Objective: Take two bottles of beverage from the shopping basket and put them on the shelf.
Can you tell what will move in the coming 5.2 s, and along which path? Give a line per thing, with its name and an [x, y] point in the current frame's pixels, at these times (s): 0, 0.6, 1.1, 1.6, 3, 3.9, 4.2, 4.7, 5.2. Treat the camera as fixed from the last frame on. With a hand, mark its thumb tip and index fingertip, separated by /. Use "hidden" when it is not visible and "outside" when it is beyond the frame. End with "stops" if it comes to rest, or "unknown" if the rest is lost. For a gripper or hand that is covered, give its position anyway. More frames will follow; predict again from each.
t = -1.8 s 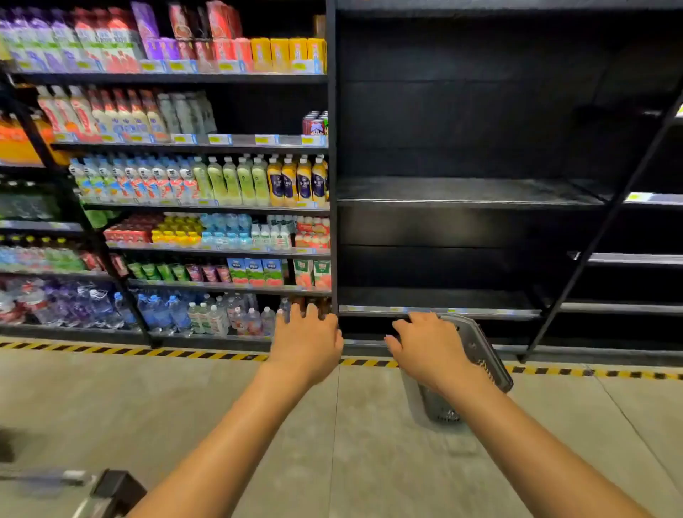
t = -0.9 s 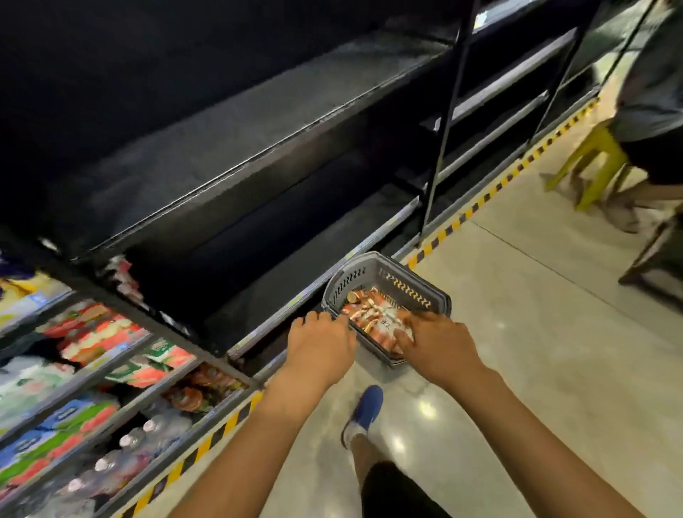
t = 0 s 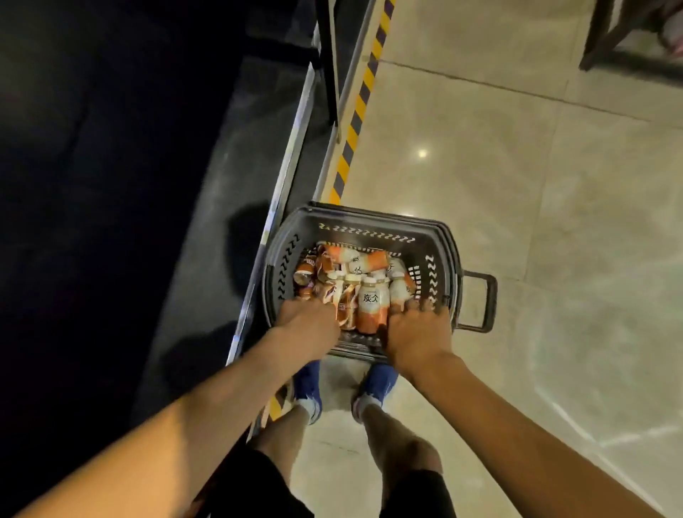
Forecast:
brown Nescafe coffee bottle: [329, 293] [328, 289] [343, 279] outside hidden hidden hidden hidden hidden
white and orange Tanbing coffee bottle: [369, 307] [368, 297] [374, 291] outside hidden hidden hidden hidden hidden
left hand: [333, 316]/[327, 309] [343, 288]/[327, 283] [359, 265]/[355, 259] unknown
right hand: [394, 342]/[398, 310] [354, 289]/[378, 297] [363, 267]/[373, 273] unknown

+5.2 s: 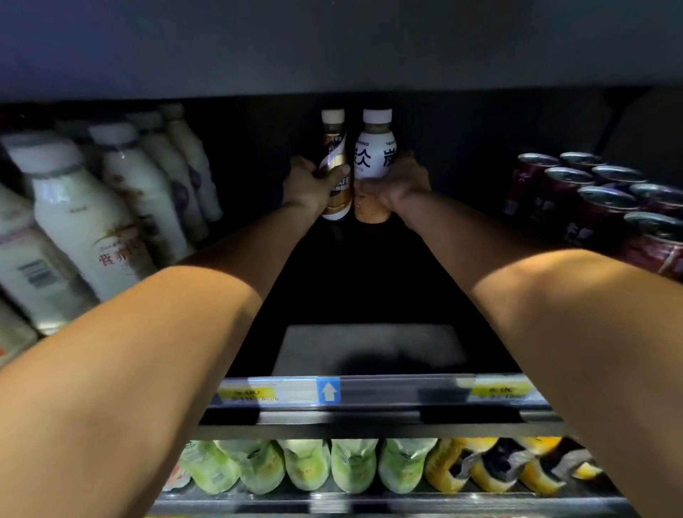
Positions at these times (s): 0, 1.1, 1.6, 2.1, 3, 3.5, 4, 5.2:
left hand: [344, 167]/[317, 170] [406, 233]/[390, 233] outside outside outside outside outside outside
right hand: [354, 180]/[391, 162] [420, 219]/[437, 219] outside unknown

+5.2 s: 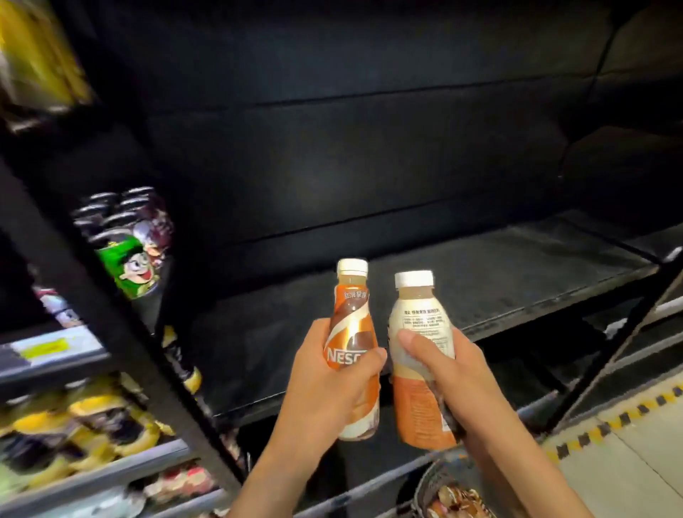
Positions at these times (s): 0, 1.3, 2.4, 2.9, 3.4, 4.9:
brown Nescafe coffee bottle: [352, 350] outside outside outside outside hidden
white and orange Tanbing coffee bottle: [423, 360] outside outside outside outside hidden
left hand: [384, 350]/[365, 340] outside outside outside outside outside
right hand: [400, 333]/[401, 329] outside outside outside outside/[8, 216] outside

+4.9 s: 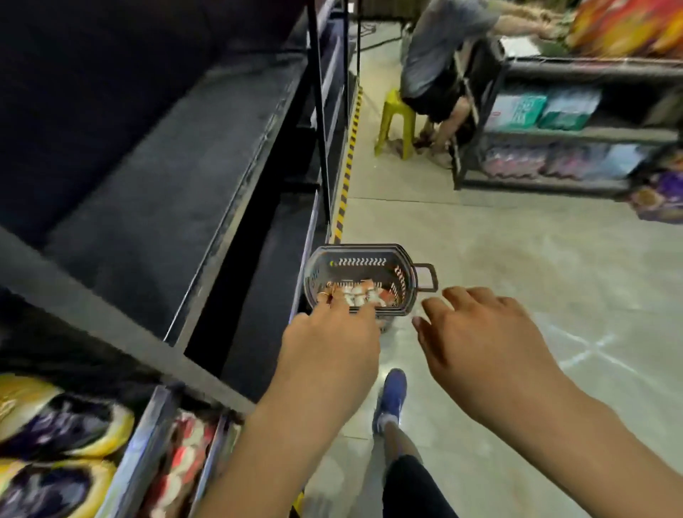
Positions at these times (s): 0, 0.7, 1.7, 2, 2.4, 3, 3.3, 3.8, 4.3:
brown Nescafe coffee bottle: hidden hidden [332, 280] [339, 284] [359, 245] [357, 118] [337, 103] [207, 187] hidden
white and orange Tanbing coffee bottle: hidden hidden [374, 295] [373, 293] [381, 243] [411, 134] [379, 99] [257, 114] hidden
left hand: [373, 322]/[369, 314] [360, 207]/[358, 214] [346, 279]/[335, 288] [347, 287]/[337, 288] [367, 241]/[361, 242] [369, 111]/[362, 114] [349, 93]/[341, 98] [220, 146]/[195, 163] unknown
right hand: [436, 341]/[450, 341] [386, 205]/[386, 201] [363, 289]/[383, 294] [361, 286]/[378, 297] [368, 235]/[379, 245] [399, 125]/[403, 128] [361, 90]/[366, 94] [234, 98]/[211, 113] unknown

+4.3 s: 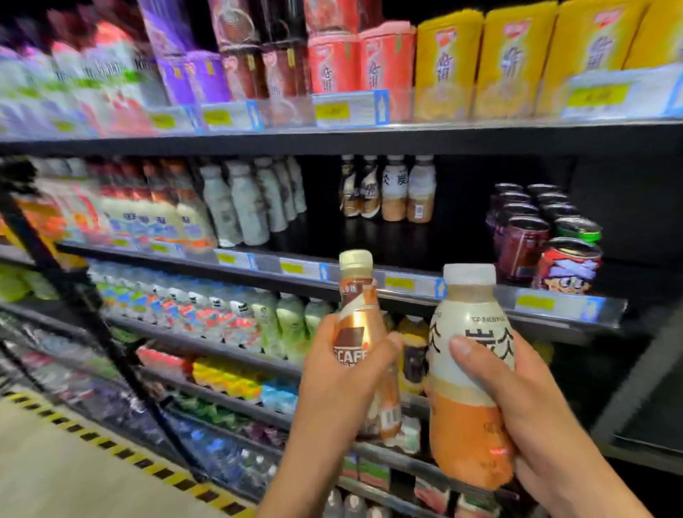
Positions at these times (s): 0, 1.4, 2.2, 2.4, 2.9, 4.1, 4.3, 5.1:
brown Nescafe coffee bottle: [365, 347] [337, 198] [343, 190] stops
white and orange Tanbing coffee bottle: [471, 376] [384, 201] [450, 191] stops
left hand: [404, 337]/[380, 327] [353, 208]/[342, 193] [357, 207]/[349, 202] [356, 208]/[349, 201] [358, 209]/[348, 199] [352, 220]/[345, 232] [404, 265]/[399, 282] outside
right hand: [452, 365]/[435, 321] [363, 199]/[386, 192] [427, 191]/[469, 186] [434, 191]/[468, 184] [431, 191]/[461, 183] [389, 230]/[412, 248] [425, 275]/[457, 287] outside

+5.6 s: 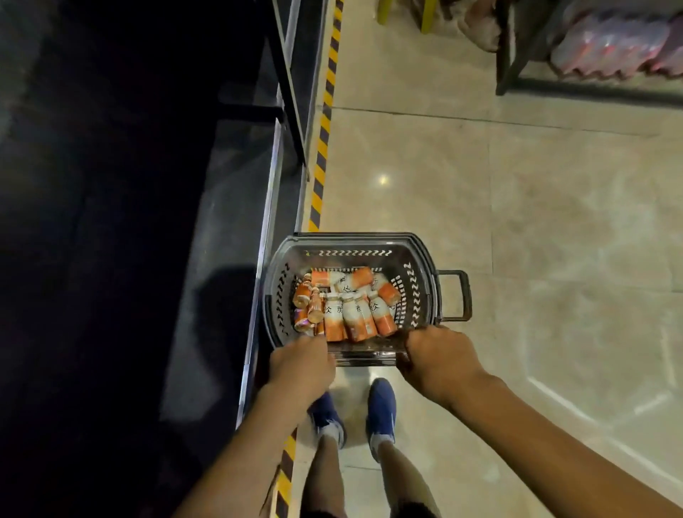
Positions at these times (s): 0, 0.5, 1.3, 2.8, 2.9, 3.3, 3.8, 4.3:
left hand: [332, 347]/[324, 349] [340, 326]/[334, 318] [347, 331]/[326, 306] unknown
right hand: [398, 355]/[403, 342] [359, 316]/[367, 312] [353, 312]/[373, 305] unknown

